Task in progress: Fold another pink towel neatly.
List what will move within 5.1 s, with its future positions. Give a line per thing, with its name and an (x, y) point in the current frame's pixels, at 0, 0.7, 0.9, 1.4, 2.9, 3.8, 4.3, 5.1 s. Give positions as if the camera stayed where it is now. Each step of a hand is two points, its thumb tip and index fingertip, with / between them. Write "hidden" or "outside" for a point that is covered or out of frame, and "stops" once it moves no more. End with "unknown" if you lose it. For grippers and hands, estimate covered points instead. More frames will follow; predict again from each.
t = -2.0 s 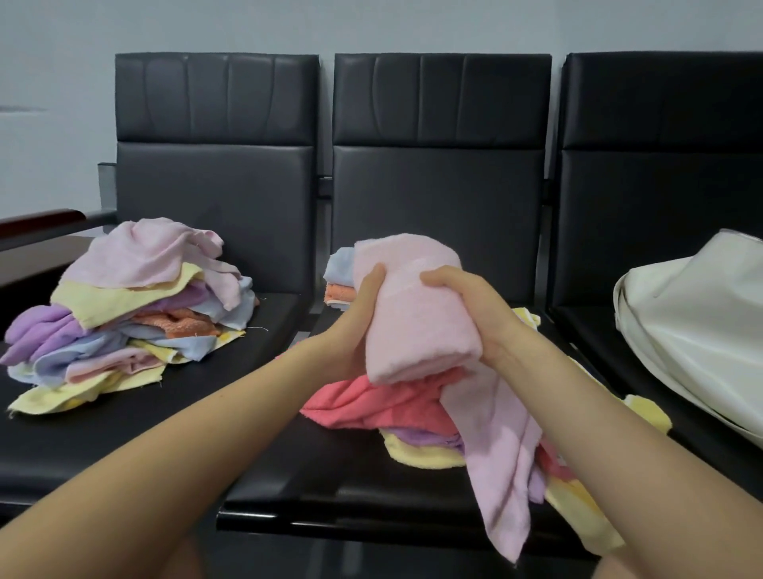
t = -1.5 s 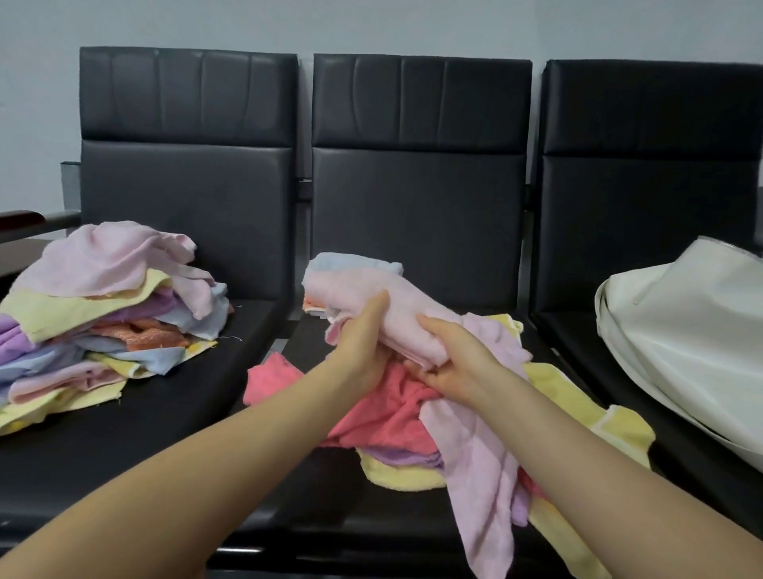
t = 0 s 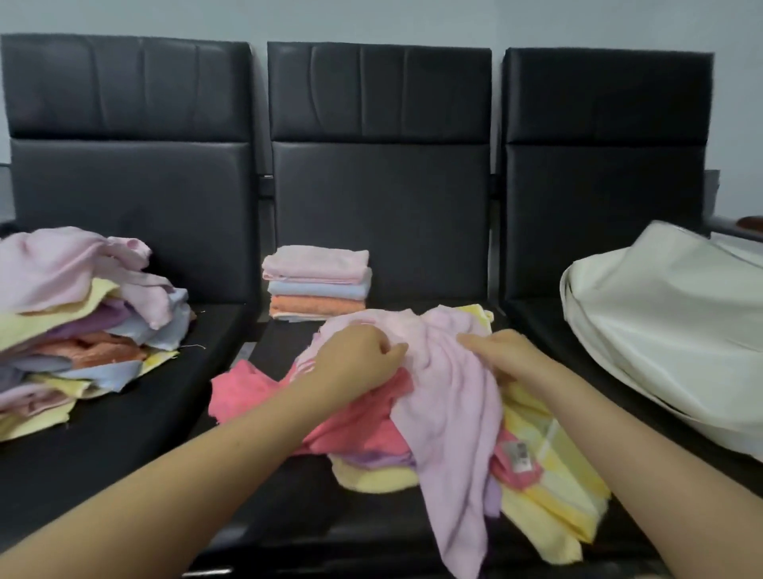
light pink towel: (444, 412) (436, 335) (419, 331) (423, 360) (430, 394) (408, 498) (355, 485) (356, 466)
left hand: (399, 336)/(374, 368) (333, 247)/(345, 259) (287, 266)/(303, 268) (290, 270)/(281, 304) (297, 279)/(316, 280) (330, 330)/(340, 347) (240, 335)/(250, 343) (259, 336)/(247, 332)
right hand: (457, 337)/(466, 353) (498, 265)/(487, 272) (496, 279)/(482, 283) (475, 311)/(473, 316) (518, 287)/(493, 293) (406, 355)/(422, 351) (334, 345)/(367, 370) (404, 277)/(404, 288)

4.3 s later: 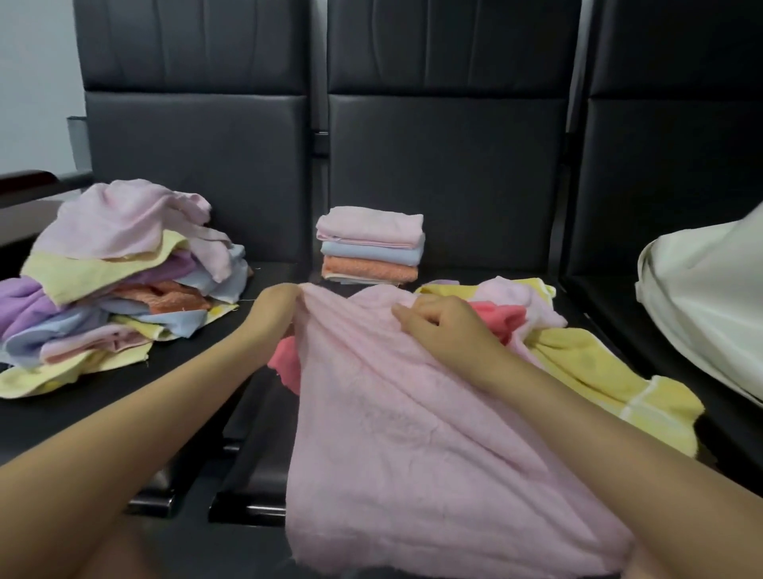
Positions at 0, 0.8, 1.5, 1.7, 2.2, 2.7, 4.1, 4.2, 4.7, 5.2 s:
light pink towel: (411, 448) (418, 429) (425, 416) (428, 403) (433, 439) (432, 436) (441, 411) (436, 413) (456, 445) (440, 463)
left hand: (298, 293)/(309, 301) (317, 295)/(309, 290) (349, 260)/(351, 284) (310, 243)/(319, 249) (358, 264)/(366, 293) (387, 289)/(380, 307) (347, 253)/(349, 258) (337, 263)/(341, 264) (445, 373)/(390, 390) (400, 513)/(389, 473)
right hand: (395, 309)/(429, 336) (472, 242)/(470, 254) (443, 291)/(444, 314) (491, 255)/(490, 273) (432, 319)/(450, 362) (439, 293)/(443, 304) (550, 274)/(553, 252) (540, 289)/(537, 268) (478, 282)/(473, 297) (470, 520)/(476, 462)

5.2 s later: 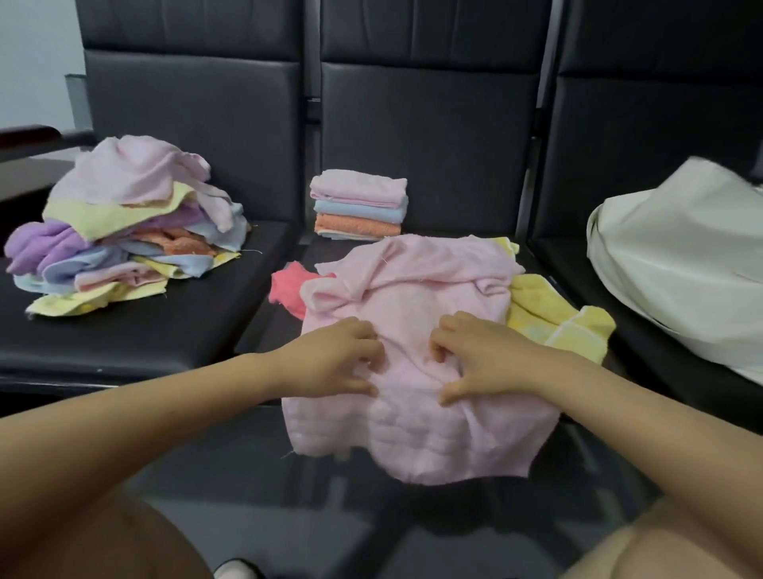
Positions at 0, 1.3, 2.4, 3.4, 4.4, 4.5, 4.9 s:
light pink towel: (411, 358) (413, 291) (413, 275) (431, 276) (436, 299) (434, 299) (425, 317)
left hand: (380, 391)/(372, 368) (390, 270)/(369, 272) (355, 243)/(368, 245) (384, 210)/(376, 256) (385, 216)/(373, 237) (378, 216)/(374, 230) (393, 237)/(397, 250)
right hand: (432, 396)/(439, 357) (400, 349)/(415, 326) (466, 263)/(454, 265) (486, 249)/(489, 264) (507, 231)/(517, 252) (496, 234)/(502, 253) (474, 257)/(481, 265)

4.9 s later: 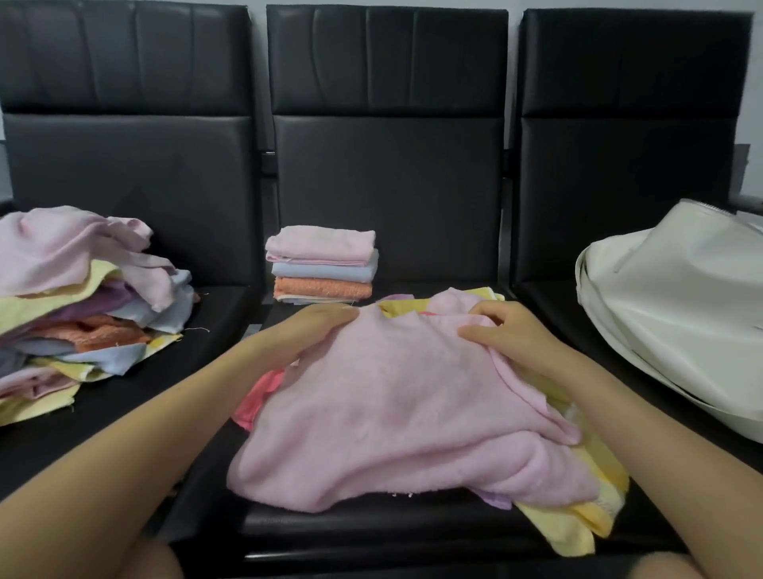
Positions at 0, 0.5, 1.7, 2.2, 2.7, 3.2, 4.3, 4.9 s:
light pink towel: (405, 408) (407, 408) (405, 410) (424, 343) (498, 116) (419, 365) (404, 403) (393, 391)
left hand: (360, 310)/(367, 324) (368, 321)/(364, 334) (305, 347)/(302, 370) (281, 203)/(300, 221) outside (269, 173)/(231, 203) (326, 281)/(333, 277) (370, 501)/(363, 470)
right hand: (458, 328)/(467, 336) (492, 352)/(513, 365) (496, 371)/(522, 383) (556, 192)/(556, 209) outside (557, 185)/(557, 194) (491, 297)/(496, 296) (433, 484)/(443, 483)

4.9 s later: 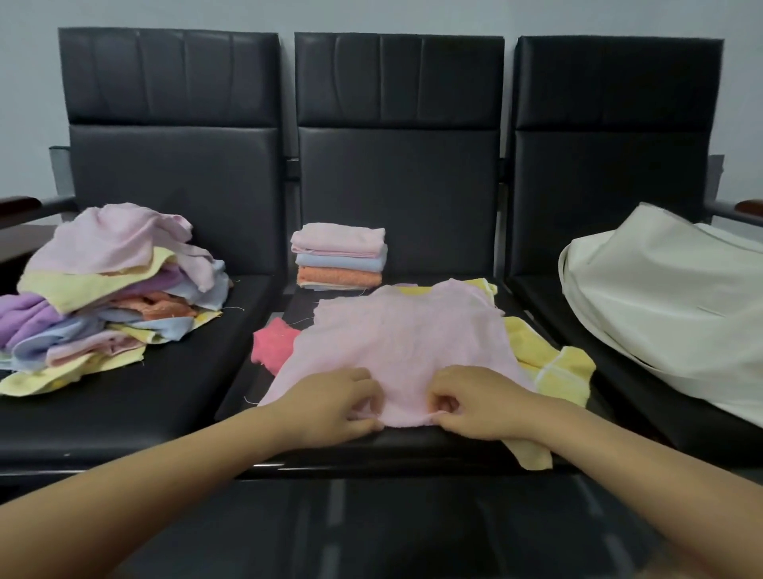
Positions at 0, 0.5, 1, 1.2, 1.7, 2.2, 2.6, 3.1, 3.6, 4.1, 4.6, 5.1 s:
light pink towel: (399, 355) (407, 330) (407, 327) (412, 342) (415, 374) (411, 331) (408, 342) (415, 337) (428, 337) (395, 338) (399, 345) (402, 332)
left hand: (381, 422)/(375, 408) (382, 324)/(368, 317) (323, 291)/(326, 316) (332, 312)/(329, 342) (341, 344)/(325, 378) (325, 265)/(318, 285) (339, 314)/(336, 324) (363, 277)/(370, 291) (419, 336)/(424, 319) (371, 287)/(388, 294) (390, 308)/(392, 297) (374, 297)/(377, 286)
right hand: (429, 416)/(437, 415) (427, 344)/(455, 355) (498, 305)/(485, 316) (496, 330)/(488, 347) (513, 375)/(520, 395) (503, 274)/(496, 277) (486, 308)/(484, 320) (490, 319)/(507, 338) (487, 322)/(490, 330) (416, 263)/(404, 281) (408, 319)/(408, 306) (406, 288)/(418, 292)

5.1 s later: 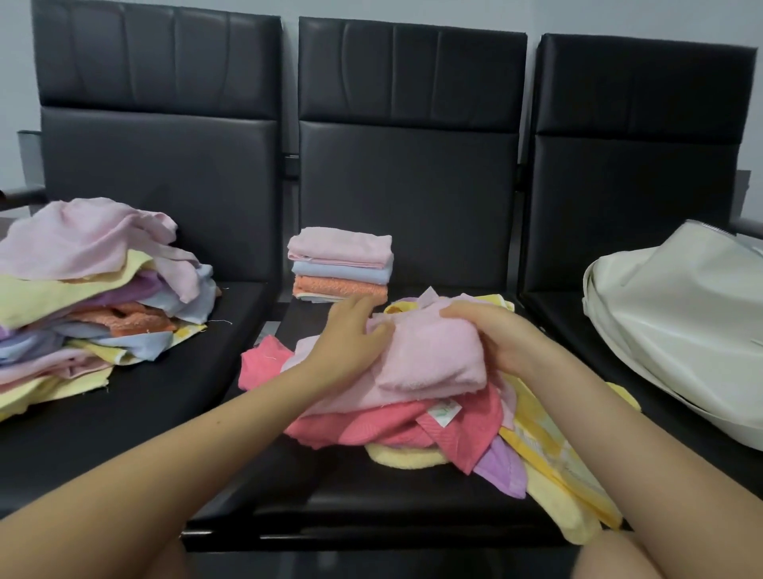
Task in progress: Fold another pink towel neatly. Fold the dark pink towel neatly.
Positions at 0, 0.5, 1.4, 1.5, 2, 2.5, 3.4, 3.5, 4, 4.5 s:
light pink towel: (411, 356) (330, 353) (310, 379) (309, 369) (396, 309) (397, 256) (347, 233) stops
dark pink towel: (387, 424) (387, 424) (387, 424) (387, 424) (387, 424) (387, 424) (387, 424) (387, 424) (392, 389) (409, 346)
left hand: (384, 319)/(387, 305) (325, 306)/(342, 321) (292, 338)/(289, 358) (296, 327)/(290, 355) (366, 259)/(384, 278) (376, 228)/(386, 250) (316, 228)/(313, 236) (324, 225)/(312, 211) (377, 307)/(359, 341) (319, 239)/(331, 246)
right hand: (424, 311)/(434, 314) (360, 303)/(359, 315) (315, 349)/(339, 341) (315, 338)/(324, 335) (404, 275)/(393, 277) (426, 267)/(404, 273) (377, 231)/(383, 232) (386, 227)/(396, 226) (439, 320)/(447, 310) (501, 241)/(495, 250)

